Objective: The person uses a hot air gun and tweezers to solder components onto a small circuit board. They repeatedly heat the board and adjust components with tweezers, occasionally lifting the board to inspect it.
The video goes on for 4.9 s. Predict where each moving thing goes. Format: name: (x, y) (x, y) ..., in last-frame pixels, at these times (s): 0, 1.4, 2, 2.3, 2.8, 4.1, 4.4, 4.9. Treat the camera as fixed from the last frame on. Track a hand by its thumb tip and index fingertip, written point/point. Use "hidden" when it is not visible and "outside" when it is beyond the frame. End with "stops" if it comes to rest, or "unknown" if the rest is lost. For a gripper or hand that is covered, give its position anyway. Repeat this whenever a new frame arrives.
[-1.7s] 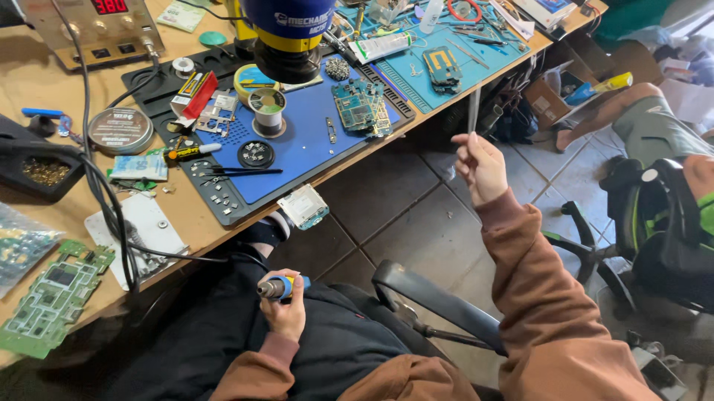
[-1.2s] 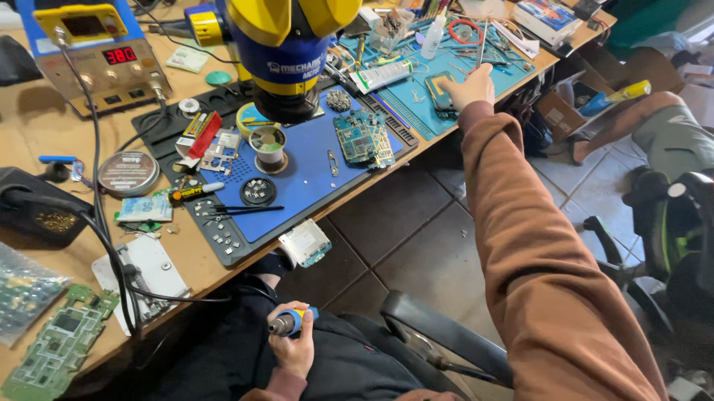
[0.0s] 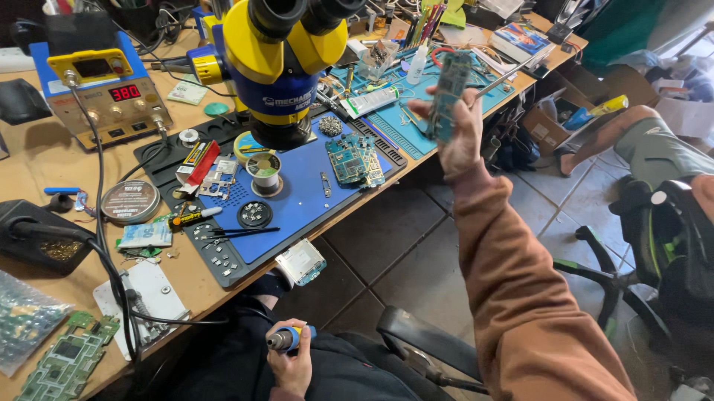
blue hot air gun: (290, 338) (289, 339) (285, 338) (282, 336) (279, 337) (292, 329) (290, 312) (291, 312)
silver tweezers: (508, 76) (440, 210) (378, 271) (364, 267) (355, 263) (343, 250) (381, 254) (376, 257)
blue circuit board with gold outlines: (450, 96) (402, 291) (343, 357) (299, 322) (285, 293) (270, 281) stops
left hand: (304, 328)/(296, 326) (309, 327)/(295, 327) (301, 326)/(290, 327) (296, 329)/(283, 329) (297, 324)/(288, 328) (311, 319)/(293, 318) (301, 311)/(281, 304) (304, 311)/(281, 300)
right hand: (455, 101)/(459, 102) (412, 269)/(437, 252) (362, 322)/(382, 312) (342, 312)/(358, 307) (325, 305)/(342, 299) (300, 285)/(324, 287) (369, 271)/(365, 285) (375, 268)/(370, 291)

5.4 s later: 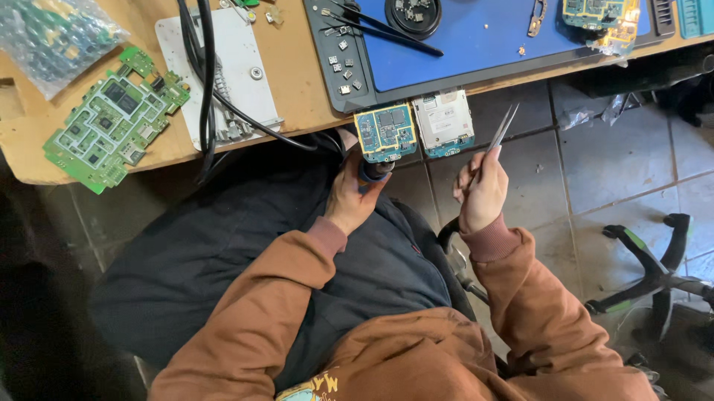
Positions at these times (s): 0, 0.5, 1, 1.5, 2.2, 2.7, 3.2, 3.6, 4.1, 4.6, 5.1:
silver tweezers: (500, 134) (476, 132) (467, 139) stops
right hand: (499, 149)/(473, 169) (476, 147)/(457, 158) (471, 147)/(450, 161) stops

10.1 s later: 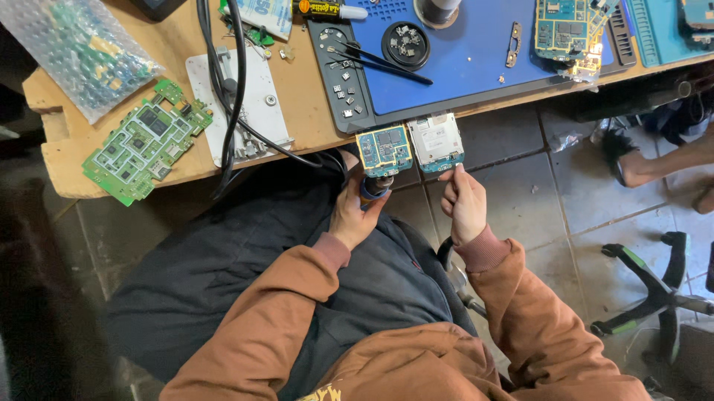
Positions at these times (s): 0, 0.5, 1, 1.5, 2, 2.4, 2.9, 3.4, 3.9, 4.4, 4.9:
silver tweezers: (455, 157) (456, 157) (455, 157) (455, 158) (455, 157) (455, 158) (455, 157) (455, 156) (541, 172) (435, 230) (445, 220)
right hand: (459, 166)/(441, 179) (459, 166)/(442, 179) (458, 166)/(440, 179) (459, 166)/(441, 179) (459, 167)/(441, 180) (459, 167)/(441, 179) (459, 166)/(441, 180) (460, 165)/(440, 178) (515, 200)/(484, 193) (453, 261)/(442, 236) (441, 253)/(445, 252)

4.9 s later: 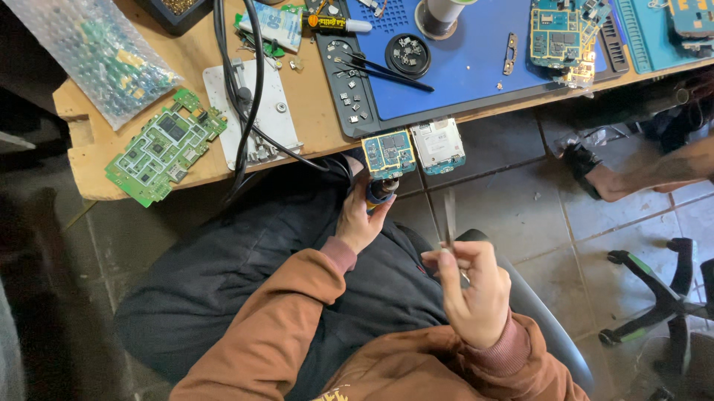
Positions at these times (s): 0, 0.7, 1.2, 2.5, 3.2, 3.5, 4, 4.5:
silver tweezers: (450, 221) (417, 218) stops
right hand: (446, 253)/(450, 252) (425, 237)/(428, 242) (421, 238)/(422, 248) stops

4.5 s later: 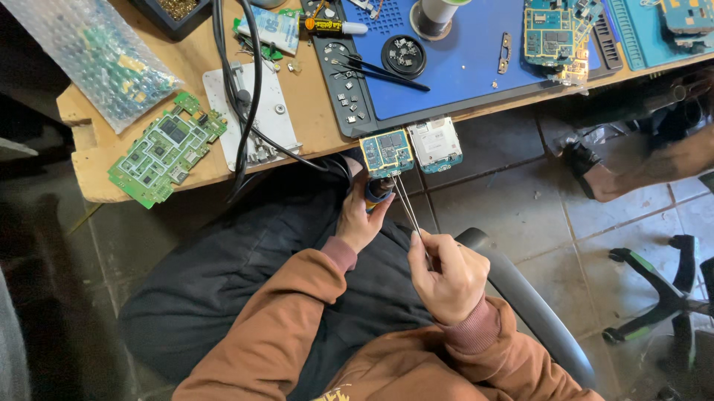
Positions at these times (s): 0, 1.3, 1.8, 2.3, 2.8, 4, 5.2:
blue hot air gun: (379, 189) (381, 189) (378, 190) (378, 189) (386, 188) (385, 226) (364, 210)
silver tweezers: (409, 215) (421, 173) (371, 117) (370, 125) (548, 118) (415, 186) (415, 198)
left hand: (392, 197)/(371, 172) (394, 196)/(374, 172) (391, 197)/(376, 173) (391, 196)/(376, 172) (393, 197)/(384, 176) (401, 224)/(389, 216) (386, 208)/(368, 200)
right hand: (420, 235)/(419, 245) (432, 199)/(434, 210) (387, 139)/(395, 148) (379, 139)/(394, 144) (549, 155)/(538, 160) (430, 203)/(425, 214) (430, 220)/(423, 229)

